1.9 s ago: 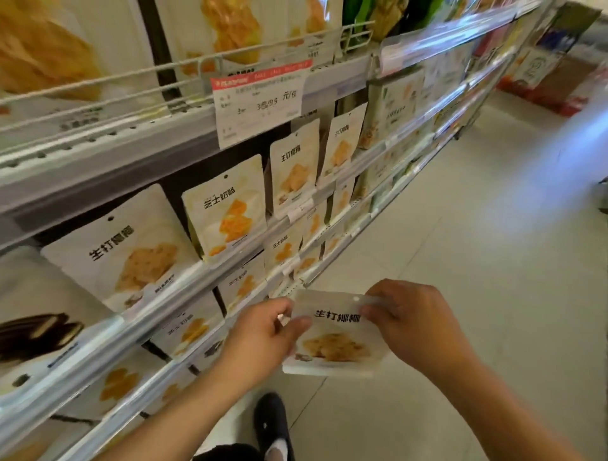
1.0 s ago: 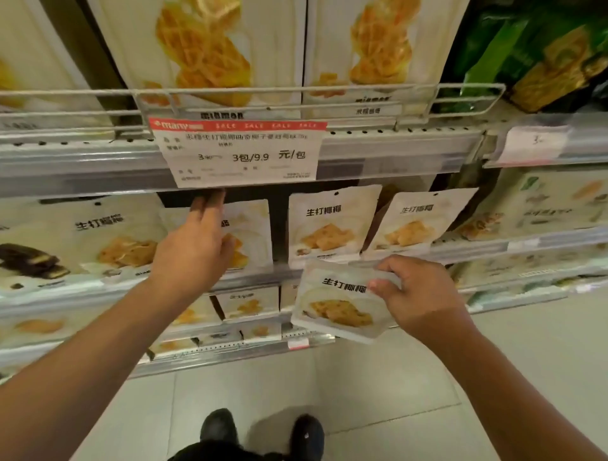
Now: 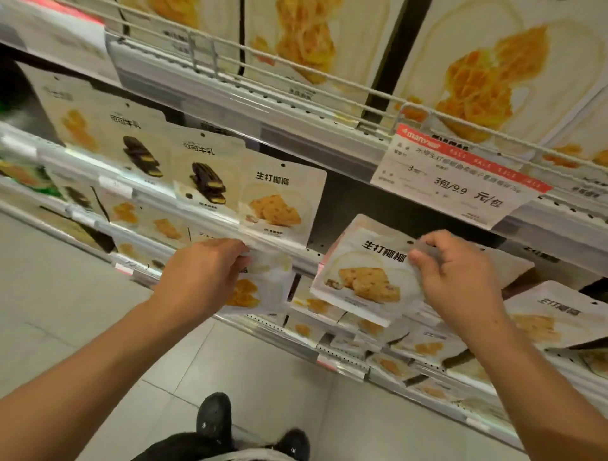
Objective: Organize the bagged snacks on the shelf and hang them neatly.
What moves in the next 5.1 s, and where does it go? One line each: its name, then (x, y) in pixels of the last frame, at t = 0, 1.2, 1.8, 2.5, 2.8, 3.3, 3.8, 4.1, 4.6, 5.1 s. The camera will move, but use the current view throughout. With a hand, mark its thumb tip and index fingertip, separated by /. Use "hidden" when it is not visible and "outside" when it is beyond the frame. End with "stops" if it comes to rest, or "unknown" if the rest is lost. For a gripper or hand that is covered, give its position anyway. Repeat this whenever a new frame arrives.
white coconut biscuit pouch: (371, 272) (361, 243) (357, 232) (349, 236) stops
white cheese biscuit pouch: (252, 283) (224, 266) (235, 282) (113, 361) outside outside outside outside outside outside
left hand: (240, 260)/(241, 260) (219, 248)/(220, 252) (226, 260)/(228, 261) (62, 334)/(25, 298) outside outside outside outside (1, 104)/(6, 103) (12, 115)/(16, 111)
right hand: (410, 250)/(412, 252) (380, 217)/(388, 213) (323, 252)/(326, 219) (138, 326)/(153, 322) (11, 293)/outside outside outside outside (2, 66)/(29, 70) (16, 74)/(40, 86)

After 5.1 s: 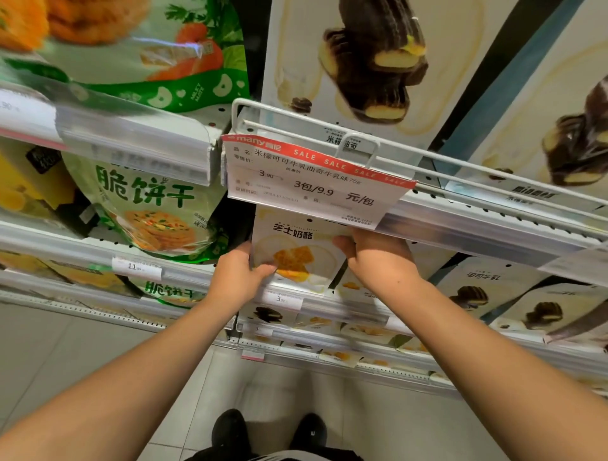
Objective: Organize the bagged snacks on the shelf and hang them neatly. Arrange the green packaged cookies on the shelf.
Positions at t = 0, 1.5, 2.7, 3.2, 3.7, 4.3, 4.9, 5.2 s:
left hand: (273, 265)/(262, 253) outside outside outside outside outside outside outside
right hand: (337, 234)/(349, 239) outside outside outside outside outside outside outside

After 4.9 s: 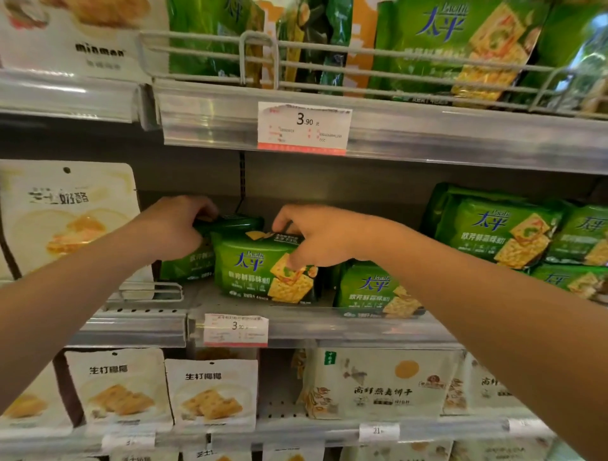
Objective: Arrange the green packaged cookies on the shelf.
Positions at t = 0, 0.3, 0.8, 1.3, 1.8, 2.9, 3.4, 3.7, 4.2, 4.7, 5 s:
green cracker pack: (201, 252) (240, 239) (266, 238) (296, 239) (304, 241) (279, 236) stops
green cracker pack: (266, 269) (272, 277) (278, 277) (283, 280) (286, 281) (280, 263) (280, 263) (280, 263) (280, 263) (280, 263) hidden
green cracker pack: (211, 40) (211, 40) (211, 40) (211, 40) (211, 40) (211, 40) (220, 54) (217, 51) (193, 35) (210, 39) (208, 11)
green cracker pack: (315, 46) (315, 46) (315, 46) (315, 46) (315, 46) (315, 46) (315, 46) (313, 50) (299, 21) (306, 37) (309, 26)
left hand: (190, 235)/(219, 215) (225, 247)/(256, 228) (251, 240)/(271, 231) (294, 286)/(307, 235) (300, 289)/(312, 237) (281, 114)/(261, 52) outside outside outside outside outside/(280, 2)
right hand: (285, 263)/(272, 229) (293, 276)/(279, 238) (305, 279)/(289, 246) (367, 299)/(341, 221) (362, 298)/(341, 228) (345, 73)/(336, 30) outside outside outside (362, 12)/outside (404, 41)/outside

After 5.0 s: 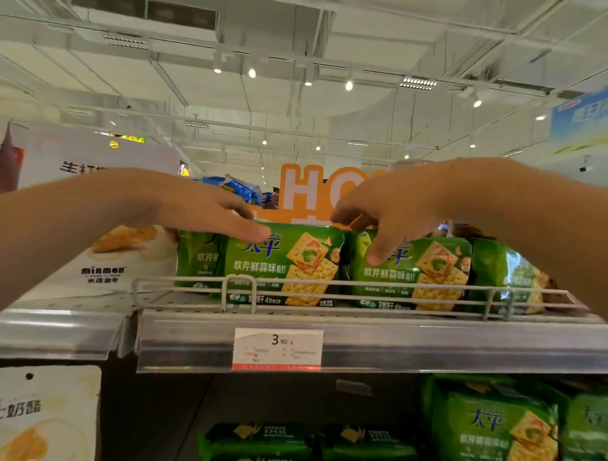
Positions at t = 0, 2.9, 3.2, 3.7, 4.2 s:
green cracker pack: (283, 264) (274, 267) (278, 268) (264, 275) (264, 275)
pink-label biscuit jar: (418, 194) (418, 194) (418, 194) (418, 194) (433, 201)
left hand: (270, 228)/(263, 231) (343, 230)/(315, 241) (343, 224)/(318, 240) (444, 173)/(427, 136) (474, 190)/(454, 171)
right hand: (364, 266)/(326, 220) (456, 266)/(436, 238) (455, 266)/(435, 240) (534, 197)/(518, 178) (501, 171)/(495, 169)

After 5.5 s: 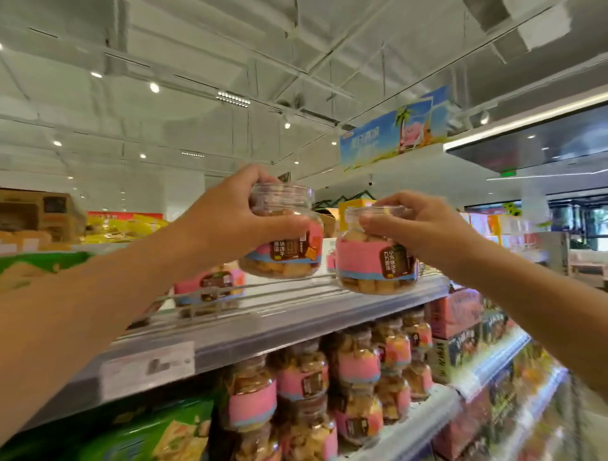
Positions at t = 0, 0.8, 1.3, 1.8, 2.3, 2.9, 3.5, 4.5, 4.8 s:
pink-label biscuit jar: (281, 233) (296, 238) (284, 271) stops
pink-label biscuit jar: (377, 251) (351, 236) (326, 260) (330, 266) stops
pink-label biscuit jar: (140, 273) (140, 273) (140, 273) (140, 273) (140, 273) (140, 273) (124, 284) (135, 287) (135, 287)
left hand: (313, 221)/(291, 184) (329, 236)/(301, 205) (315, 263)/(286, 242) (314, 266)/(294, 242) (323, 255)/(296, 222) (126, 246)/(124, 235) (142, 284)/(155, 247) (158, 271)/(179, 249) (171, 244)/(168, 246)
right hand: (364, 217)/(364, 211) (349, 214)/(346, 204) (321, 239)/(323, 228) (321, 242)/(322, 238) (321, 241)/(322, 225) (202, 253)/(198, 229) (188, 248)/(188, 248) (190, 247)/(189, 243) (191, 244)/(189, 243)

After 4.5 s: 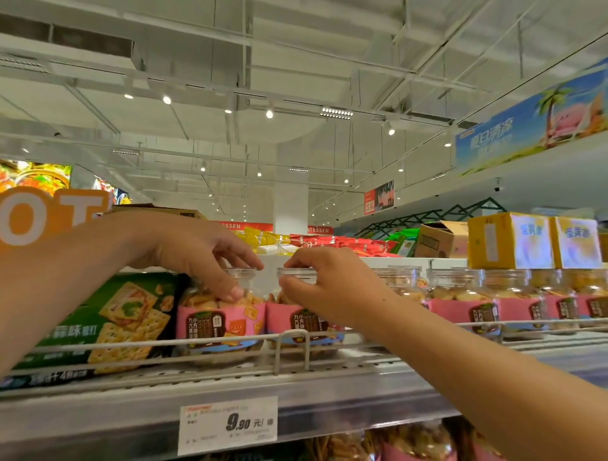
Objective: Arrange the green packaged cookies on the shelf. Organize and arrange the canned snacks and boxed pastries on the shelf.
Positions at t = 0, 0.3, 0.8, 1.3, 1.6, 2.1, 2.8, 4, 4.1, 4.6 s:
pink-label biscuit jar: (221, 317) (222, 315) (220, 317) (234, 254) (335, 217) (393, 232) stops
pink-label biscuit jar: (305, 314) (305, 314) (305, 314) (320, 251) (421, 211) (455, 232) (450, 234) stops
left hand: (242, 302)/(268, 275) (257, 271)/(258, 270) (240, 289)/(252, 272) (261, 224)/(263, 218) (382, 183)/(357, 190) (447, 200)/(410, 210) (441, 218)/(411, 206) (593, 365)/(561, 320) outside/(569, 320) outside/(582, 325)
right hand: (278, 274)/(280, 267) (280, 271)/(279, 268) (274, 286)/(278, 272) (305, 224)/(306, 215) (416, 179)/(410, 173) (448, 206)/(438, 203) (436, 206)/(430, 206) outside/(587, 311) outside/(591, 311) outside/(597, 314)

